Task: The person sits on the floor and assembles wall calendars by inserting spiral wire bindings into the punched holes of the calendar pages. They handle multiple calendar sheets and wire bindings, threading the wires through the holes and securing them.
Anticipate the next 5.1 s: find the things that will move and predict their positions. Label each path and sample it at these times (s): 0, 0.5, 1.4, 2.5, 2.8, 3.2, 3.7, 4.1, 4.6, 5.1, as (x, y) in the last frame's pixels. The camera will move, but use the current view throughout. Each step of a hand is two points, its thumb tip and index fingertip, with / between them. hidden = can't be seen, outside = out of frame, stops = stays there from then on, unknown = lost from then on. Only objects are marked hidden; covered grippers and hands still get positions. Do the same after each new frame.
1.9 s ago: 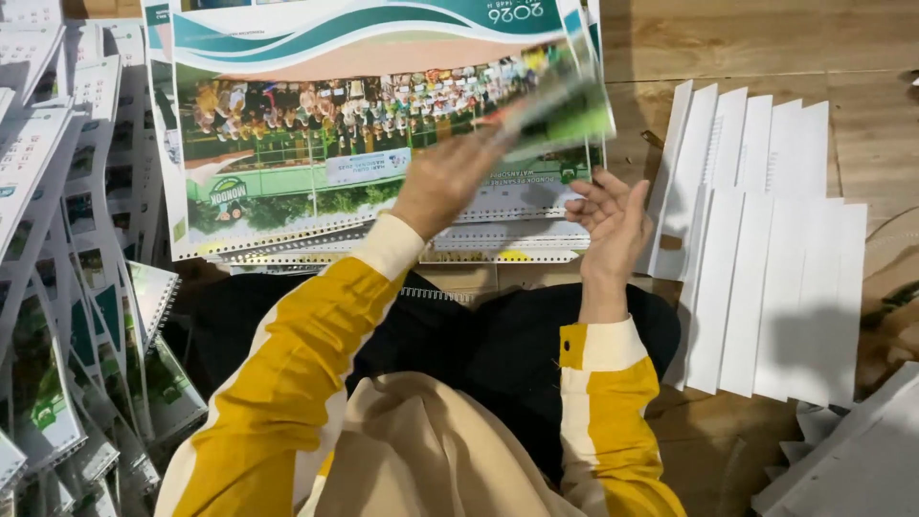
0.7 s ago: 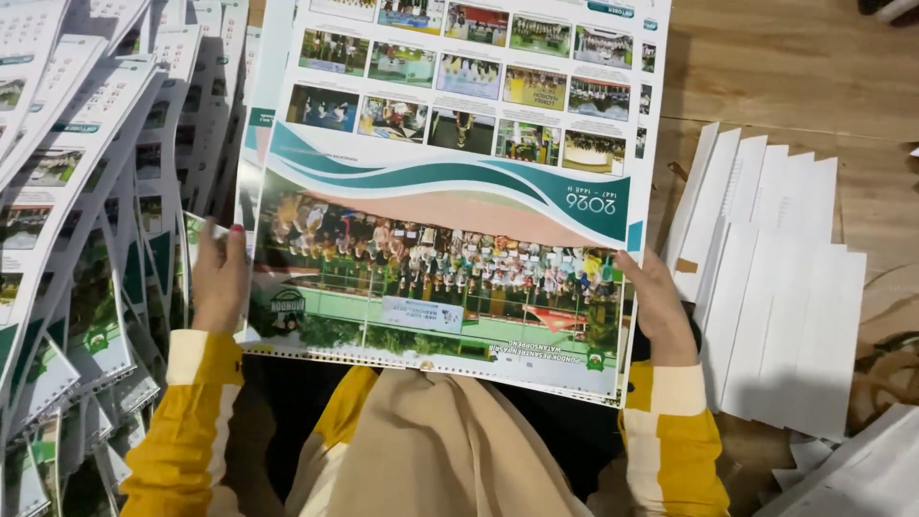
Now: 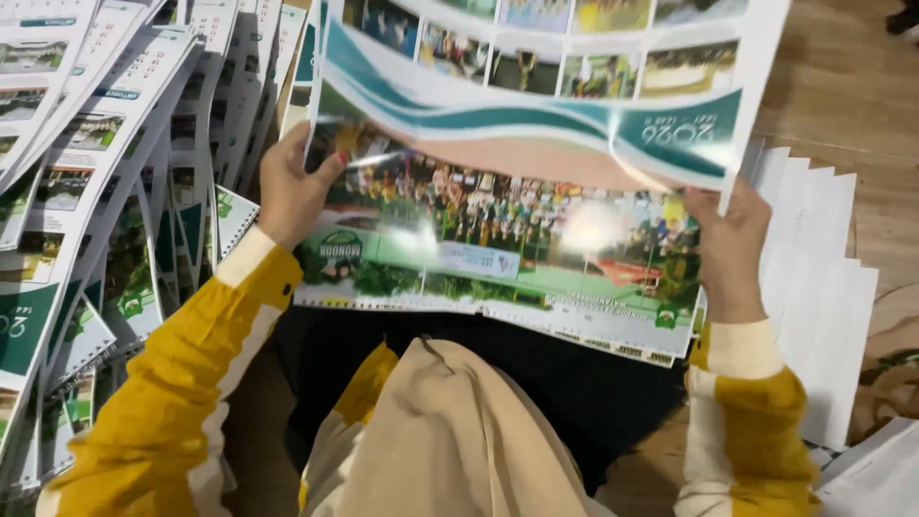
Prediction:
2026 wall calendar page set: (524, 122) (615, 40) (587, 68) (488, 136) stops
left hand: (343, 156)/(337, 126) outside outside (323, 241)/(287, 179) (323, 235)/(290, 188) (424, 266)/(428, 257) (481, 251)/(483, 256) (489, 259)/(488, 254) (491, 258)/(489, 257) (487, 256)/(480, 257)
right hand: (683, 189)/(696, 164) (888, 49)/(914, 35) (752, 106)/(802, 91) (644, 265)/(667, 240) (638, 267)/(664, 241) (634, 270)/(663, 240) (655, 265)/(663, 245) (651, 272)/(662, 245) (648, 275)/(659, 245) (644, 273)/(647, 251)

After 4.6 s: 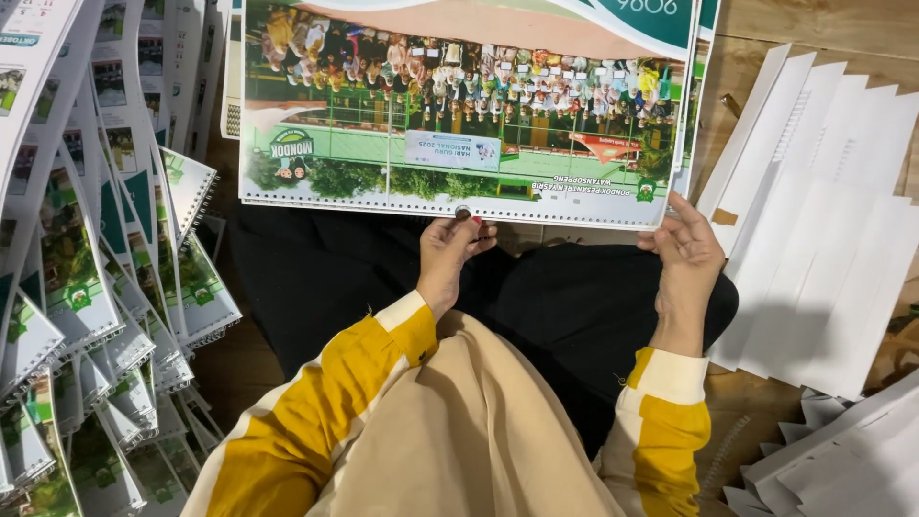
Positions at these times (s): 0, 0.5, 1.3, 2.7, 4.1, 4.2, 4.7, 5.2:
2026 wall calendar page set: (462, 75) (462, 72) (465, 70) (463, 71) (441, 30) (448, 17) outside outside
left hand: (478, 221)/(476, 219) (473, 218)/(465, 220) (474, 211)/(472, 221) (476, 222)/(468, 224) (160, 146)/(214, 139) (182, 105)/(218, 98) outside outside
right hand: (660, 231)/(674, 196) (655, 229)/(660, 204) (660, 224)/(663, 202) (636, 229)/(673, 187) (689, 95)/(677, 106) (680, 60)/(680, 71) outside outside

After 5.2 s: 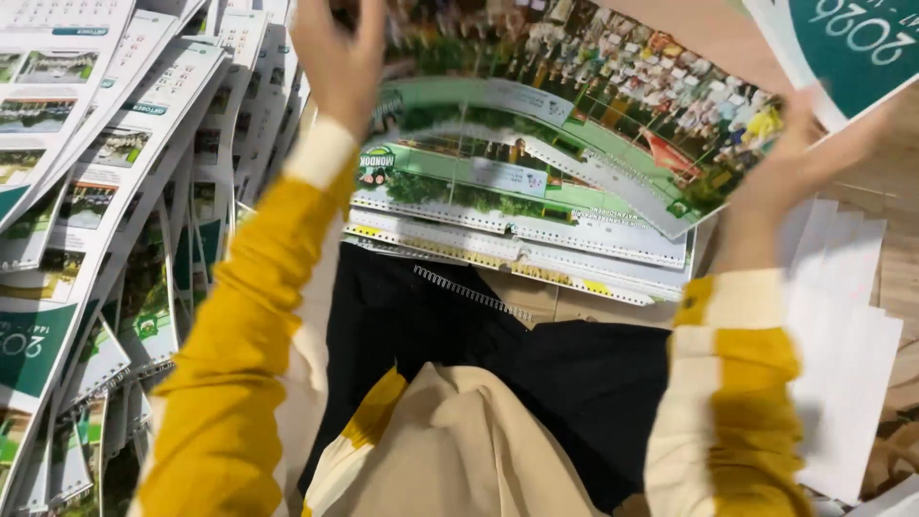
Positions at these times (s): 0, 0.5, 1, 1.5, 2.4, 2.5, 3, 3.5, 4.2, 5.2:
2026 wall calendar page set: (589, 57) (602, 108) (503, 141) (503, 165) (492, 167) (491, 166) (496, 172) (492, 183) stops
white spiral wire binding: (474, 294) (474, 294) (474, 294) (474, 294) (474, 294) (474, 294) (474, 294) (467, 307) (564, 324) (585, 304)
left hand: outside (358, 19)/(349, 39) (341, 121)/(310, 92) (363, 158)/(345, 136) (488, 267)/(488, 268) (490, 267)/(489, 269) (490, 269)/(490, 271) (492, 345)/(495, 341) (541, 315)/(540, 304) (550, 289)/(547, 294)
right hand: (807, 95)/(901, 100) (810, 134)/(868, 118) (656, 171)/(670, 158) (697, 237)/(714, 263) (659, 294)/(669, 285) (659, 294)/(669, 285) (676, 302)/(677, 302) (507, 319)/(516, 321) (623, 324)/(614, 315) (634, 297)/(627, 299)

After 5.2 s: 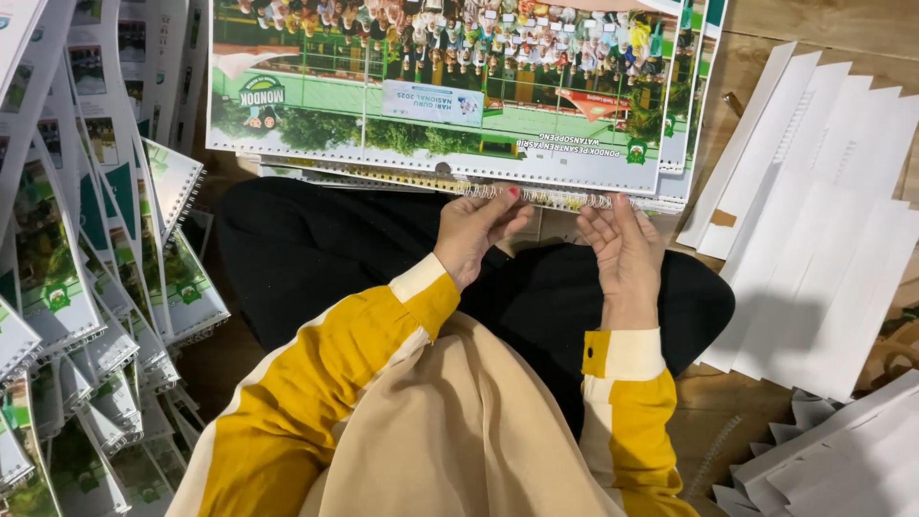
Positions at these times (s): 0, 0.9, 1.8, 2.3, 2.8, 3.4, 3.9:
left hand: (518, 191)/(517, 201) (514, 174)/(508, 196) (491, 178)/(486, 183) (505, 175)/(487, 181) (501, 178)/(488, 186) (484, 167)/(466, 178) (497, 165)/(473, 176)
right hand: (618, 196)/(610, 200) (612, 182)/(603, 200) (614, 188)/(608, 203) (613, 186)/(622, 201) (610, 189)/(611, 202) (628, 185)/(619, 201) (646, 185)/(635, 205)

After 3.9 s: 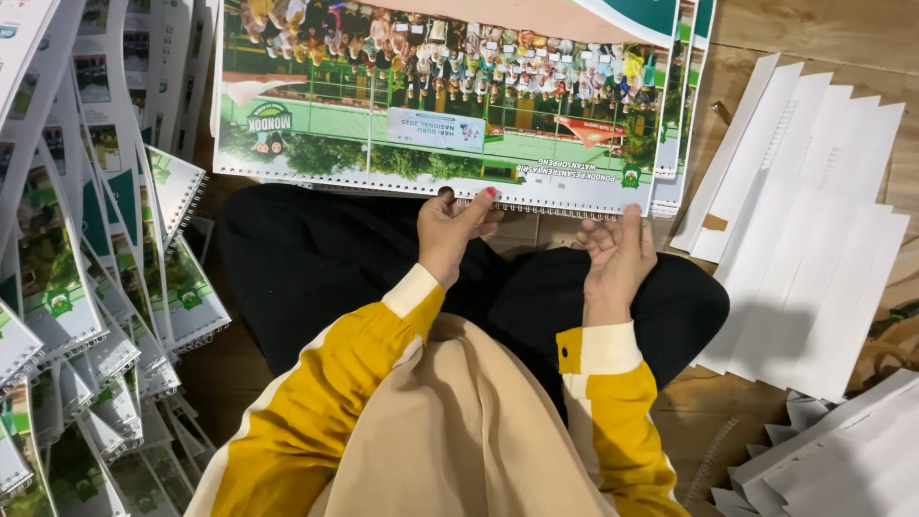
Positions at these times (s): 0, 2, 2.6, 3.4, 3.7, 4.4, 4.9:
2026 wall calendar page set: (442, 75) (455, 42) stops
left hand: (492, 187)/(469, 193) (463, 263)/(469, 267) (463, 264)/(470, 266) (450, 262)/(457, 266) (451, 256)/(457, 262) stops

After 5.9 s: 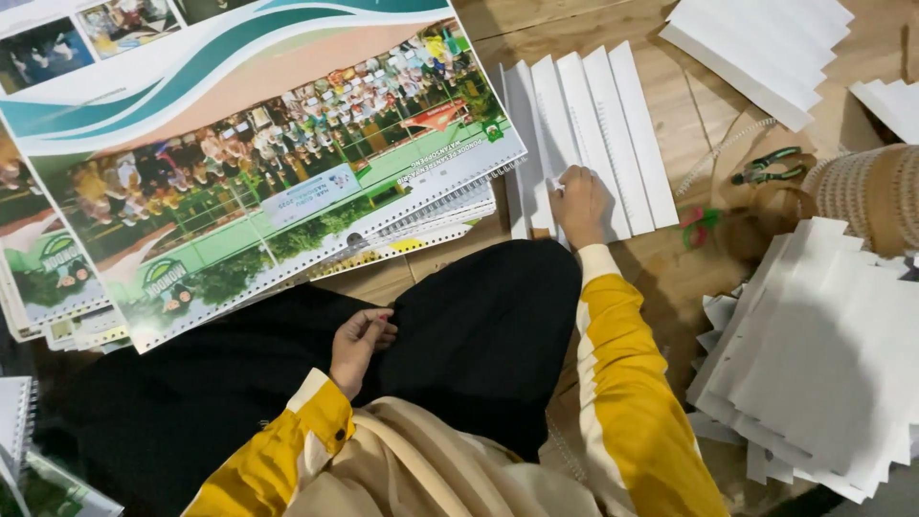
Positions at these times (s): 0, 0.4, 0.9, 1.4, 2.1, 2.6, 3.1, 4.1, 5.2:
2026 wall calendar page set: (258, 122) (258, 122) (258, 122) (258, 122) (258, 122) (258, 122) (258, 122) (286, 125) (290, 121)
white spiral wire binding: hidden hidden (751, 199) (664, 242) (287, 329) (300, 309) (291, 293) (281, 289) (284, 283)
left hand: (381, 319)/(390, 312) (377, 313)/(387, 306) (383, 304)/(391, 300) (387, 312)/(394, 306) (264, 351)/(271, 317) (260, 331)/(264, 316) (256, 312)/(263, 307) (236, 306)/(244, 312) (238, 293)/(248, 302)
right hand: (561, 192)/(566, 183) (743, 197)/(759, 194) (753, 216)/(757, 212) (612, 258)/(613, 243) (369, 304)/(359, 298) (364, 277)/(357, 268) (352, 268)/(349, 263) (328, 251)/(340, 264) (327, 248)/(343, 262)

